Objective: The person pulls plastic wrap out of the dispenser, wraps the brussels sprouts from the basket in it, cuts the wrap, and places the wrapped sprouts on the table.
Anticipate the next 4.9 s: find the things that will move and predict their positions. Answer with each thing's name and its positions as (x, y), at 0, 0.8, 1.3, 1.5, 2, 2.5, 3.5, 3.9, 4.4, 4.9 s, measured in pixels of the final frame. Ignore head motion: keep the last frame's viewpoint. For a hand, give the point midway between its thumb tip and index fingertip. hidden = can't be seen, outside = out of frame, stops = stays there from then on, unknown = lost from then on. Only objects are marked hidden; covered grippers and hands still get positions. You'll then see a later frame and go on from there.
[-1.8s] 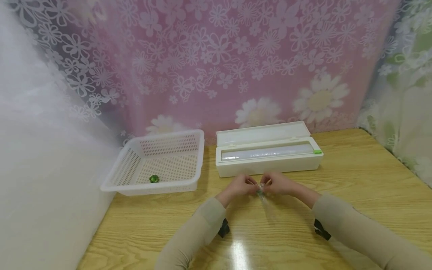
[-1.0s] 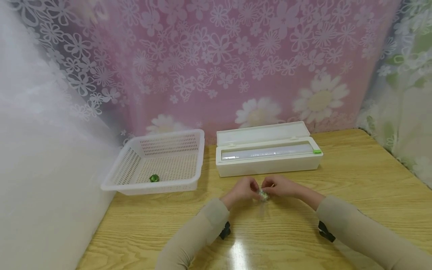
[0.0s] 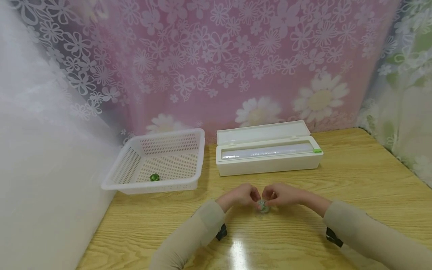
plastic-wrapped brussels sprout: (263, 206) (261, 195) (260, 176) (261, 173) (261, 169) (262, 169) (262, 174) (263, 175) (266, 176) (284, 174)
left hand: (265, 204) (263, 199) (263, 176) (263, 173) (262, 168) (263, 167) (265, 170) (265, 172) (267, 176) (254, 181)
right hand: (268, 201) (263, 197) (263, 175) (264, 174) (265, 167) (266, 167) (269, 169) (268, 171) (266, 177) (286, 174)

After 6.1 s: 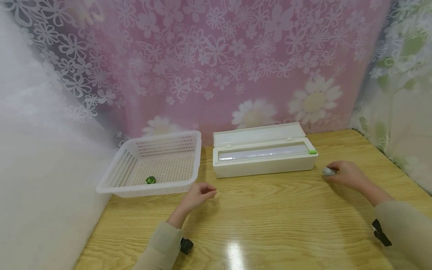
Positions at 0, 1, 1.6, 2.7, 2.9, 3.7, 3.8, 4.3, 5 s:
clear plastic wrap sheet: hidden hidden hidden (262, 155) (262, 155) (261, 151) (262, 150) (262, 149) (262, 142)
left hand: (221, 191) (222, 186) (230, 168) (237, 161) (236, 159) (232, 151) (232, 152) (230, 148) (227, 133)
right hand: (329, 173) (328, 172) (317, 158) (296, 154) (296, 152) (297, 146) (298, 146) (302, 144) (305, 126)

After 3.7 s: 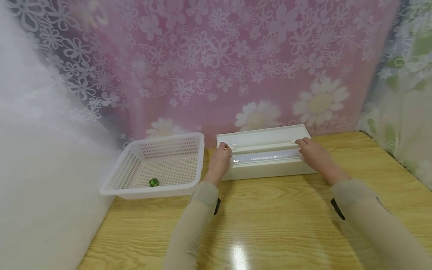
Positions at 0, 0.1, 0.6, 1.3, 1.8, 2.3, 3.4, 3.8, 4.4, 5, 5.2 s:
clear plastic wrap sheet: (265, 154) (266, 153) (266, 152) (266, 145) (267, 135) (267, 131) (274, 174) (276, 192) (276, 198) stops
left hand: (235, 154) (235, 154) (233, 151) (230, 135) (227, 118) (222, 110) (222, 193) (227, 221) (237, 235) (238, 238) (238, 239)
right hand: (302, 149) (303, 149) (307, 147) (310, 129) (317, 109) (324, 97) (346, 181) (341, 221) (333, 233) (329, 238) (329, 241)

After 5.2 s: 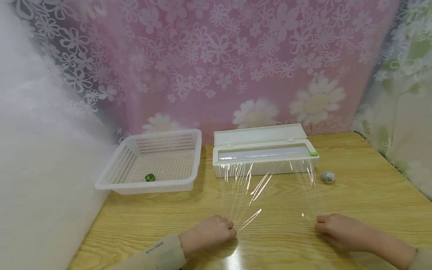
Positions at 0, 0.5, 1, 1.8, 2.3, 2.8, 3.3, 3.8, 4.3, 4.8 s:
green brussels sprout: (150, 178) (150, 178) (150, 178) (150, 178) (150, 178) (150, 178) (152, 178) (152, 178) (151, 177) (159, 161)
left hand: (234, 234) (236, 233) (234, 236) (230, 231) (201, 179) (160, 169) (158, 180) (155, 179) (155, 178) (165, 161)

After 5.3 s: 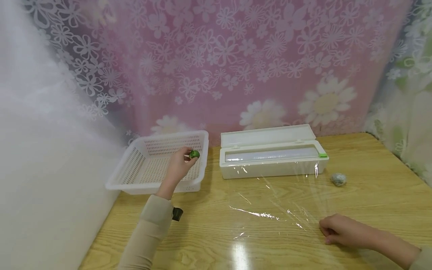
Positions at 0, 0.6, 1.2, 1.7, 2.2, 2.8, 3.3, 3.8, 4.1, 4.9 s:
green brussels sprout: (194, 154) (240, 174) (272, 200) (275, 211) (275, 210) (273, 211) (273, 211) (273, 211) (272, 207) (269, 199)
clear plastic wrap sheet: (277, 201) (277, 201) (279, 202) (280, 202) (279, 202) (278, 201) (275, 196) (275, 195) (274, 193) (271, 190)
left hand: (201, 154) (246, 174) (277, 199) (280, 209) (279, 208) (267, 211) (253, 240) (249, 218) (244, 200) (242, 199)
right hand: (330, 239) (329, 239) (329, 239) (329, 238) (330, 242) (328, 236) (324, 214) (317, 198) (316, 197) (310, 197)

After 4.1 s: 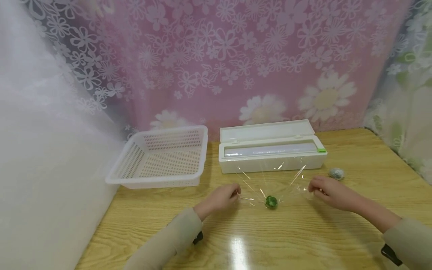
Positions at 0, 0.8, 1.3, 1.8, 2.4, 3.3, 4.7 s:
green brussels sprout: (271, 202) (268, 194) (269, 195) (268, 191) (265, 183) (265, 180) (266, 185)
clear plastic wrap sheet: (273, 187) (270, 185) (270, 186) (270, 180) (267, 177) (269, 177) (272, 182)
left hand: (243, 195) (241, 193) (255, 190) (271, 194) (266, 187) (250, 178) (239, 187)
right hand: (314, 192) (308, 192) (299, 188) (277, 194) (271, 184) (288, 178) (302, 188)

